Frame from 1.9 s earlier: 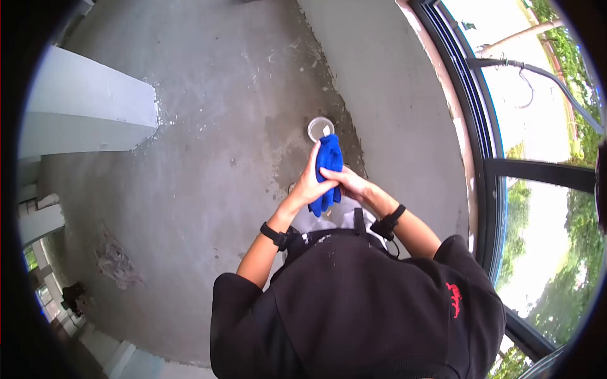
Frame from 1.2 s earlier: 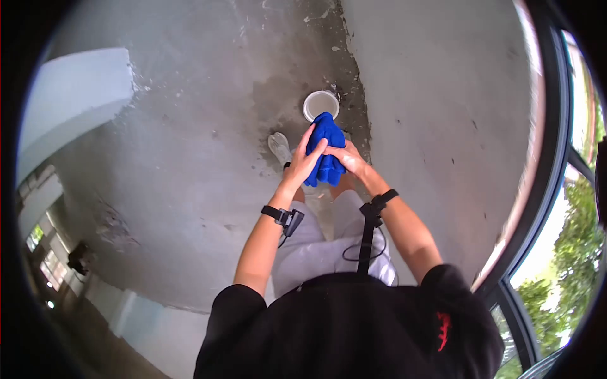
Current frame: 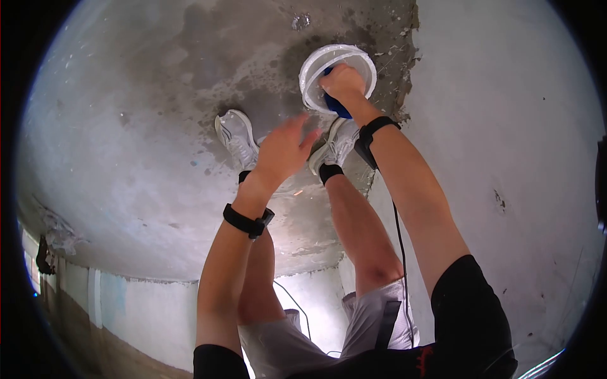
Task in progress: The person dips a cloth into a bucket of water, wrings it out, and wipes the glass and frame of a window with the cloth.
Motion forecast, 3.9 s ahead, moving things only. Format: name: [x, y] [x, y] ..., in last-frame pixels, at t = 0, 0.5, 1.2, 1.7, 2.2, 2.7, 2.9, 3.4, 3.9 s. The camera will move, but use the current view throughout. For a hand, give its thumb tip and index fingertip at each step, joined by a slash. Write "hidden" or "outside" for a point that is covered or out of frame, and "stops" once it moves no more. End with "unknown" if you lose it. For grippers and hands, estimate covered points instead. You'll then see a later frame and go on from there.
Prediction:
blue cloth: [336, 97] [334, 92] [365, 96] [355, 91] [366, 107] [376, 132] [370, 127] [360, 101] [362, 108]
left hand: [319, 133]/[304, 116] [318, 122]/[307, 109] [378, 119]/[342, 83] [376, 112]/[347, 76] [368, 125]/[362, 94] [351, 128]/[376, 114] [343, 117]/[385, 84] [343, 104]/[349, 88] [364, 126]/[356, 85]
right hand: [324, 79]/[334, 76] [322, 80]/[333, 73] [368, 92]/[358, 88] [377, 90]/[366, 81] [410, 71]/[384, 76] [383, 149]/[357, 136] [364, 160]/[352, 139] [358, 119]/[361, 95] [372, 121]/[373, 98]

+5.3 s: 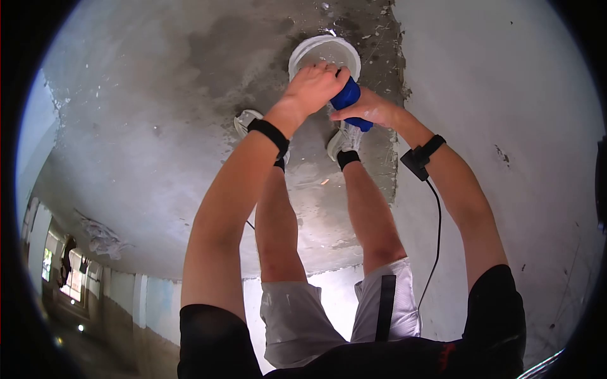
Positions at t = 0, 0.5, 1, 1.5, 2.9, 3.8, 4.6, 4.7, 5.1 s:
blue cloth: [346, 95] [343, 81] [338, 70] [340, 72] [341, 65] [326, 93] [344, 86] [351, 87] [449, 229]
left hand: [327, 85]/[338, 71] [330, 90]/[330, 74] [347, 84]/[340, 72] [342, 82]/[342, 70] [323, 69]/[321, 57] [342, 110]/[332, 111] [354, 96]/[356, 102] [347, 77]/[357, 102] [479, 264]/[476, 198]
right hand: [332, 119]/[333, 108] [345, 89]/[350, 78] [357, 69]/[352, 58] [355, 82]/[354, 68] [341, 81]/[354, 65] [342, 73]/[331, 69] [347, 79]/[351, 61] [358, 86]/[363, 59] [428, 252]/[452, 186]

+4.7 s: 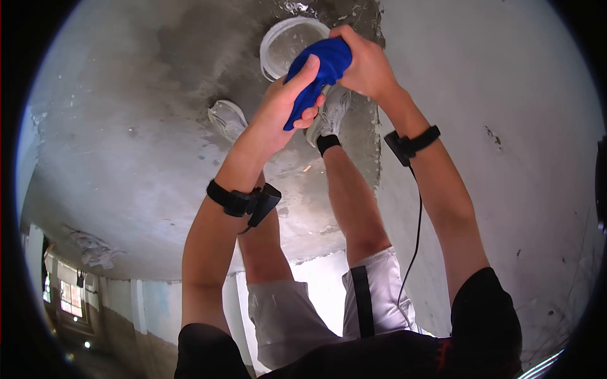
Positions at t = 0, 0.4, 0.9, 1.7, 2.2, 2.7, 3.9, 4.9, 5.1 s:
blue cloth: [320, 69] [434, 234] hidden outside outside [403, 368] [396, 344] [407, 338] [406, 337]
dark-framed sliding window sash: hidden hidden [481, 363] [481, 363] [481, 363] [481, 363] outside [443, 362] [443, 362]
left hand: [312, 58]/[326, 85] [471, 284]/[469, 203] unknown
right hand: [329, 68]/[333, 39] [411, 252]/[437, 179] unknown

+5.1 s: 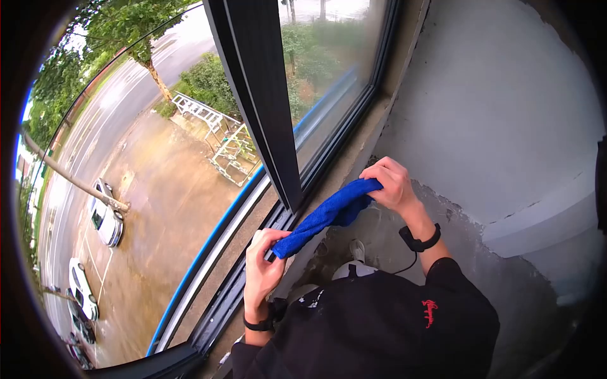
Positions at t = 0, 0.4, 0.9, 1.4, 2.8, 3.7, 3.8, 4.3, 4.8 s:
blue cloth: [328, 214] [342, 169] [356, 63] [319, 33] outside [320, 77] [319, 98] [344, 85] [332, 95]
left hand: [286, 246]/[287, 235] [307, 206]/[300, 185] [353, 91]/[331, 67] [329, 59]/[343, 22] outside [319, 94]/[318, 70] [317, 113]/[316, 94] [332, 57]/[341, 28] unknown
right hand: [365, 182]/[367, 175] [372, 154]/[364, 141] [381, 44]/[396, 31] [339, 20]/outside outside [324, 82]/[327, 52] [329, 97]/[329, 74] [343, 49]/[345, 21] unknown

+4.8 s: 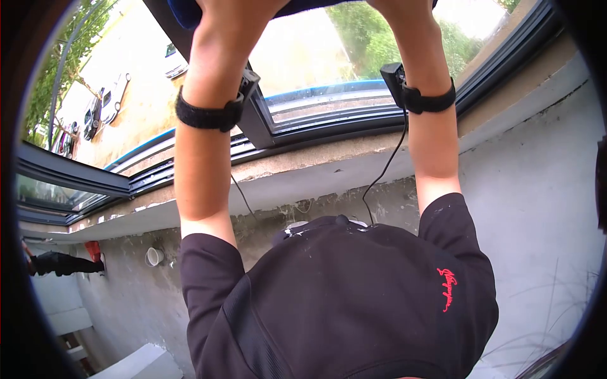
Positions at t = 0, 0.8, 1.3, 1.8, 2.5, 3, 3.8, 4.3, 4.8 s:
blue cloth: [317, 56] [315, 67] [307, 51] [313, 75] [318, 93] [316, 52] [325, 58] [334, 104] outside

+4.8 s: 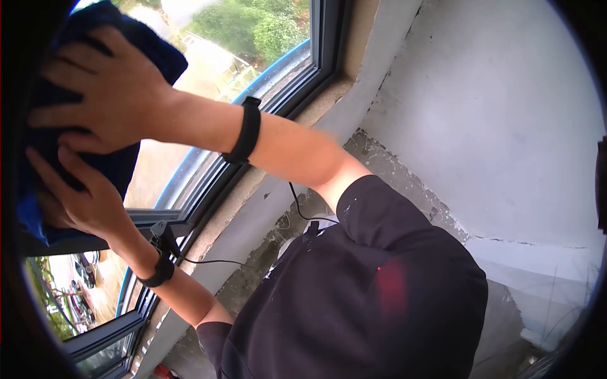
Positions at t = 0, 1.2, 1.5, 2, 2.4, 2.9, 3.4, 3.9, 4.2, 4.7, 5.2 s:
blue cloth: [95, 118] [114, 146] [160, 186] [269, 99] [280, 59] outside outside [193, 79] [201, 157] [124, 182] [141, 179]
left hand: [69, 146]/[45, 145] [118, 161]/[89, 151] [163, 188]/[141, 186] [283, 100]/[277, 80] [300, 52]/[290, 42] outside unknown
right hand: [70, 141]/[48, 130] [150, 175]/[121, 146] [185, 195]/[165, 184] [285, 106]/[279, 91] [294, 80]/[286, 58] outside unknown

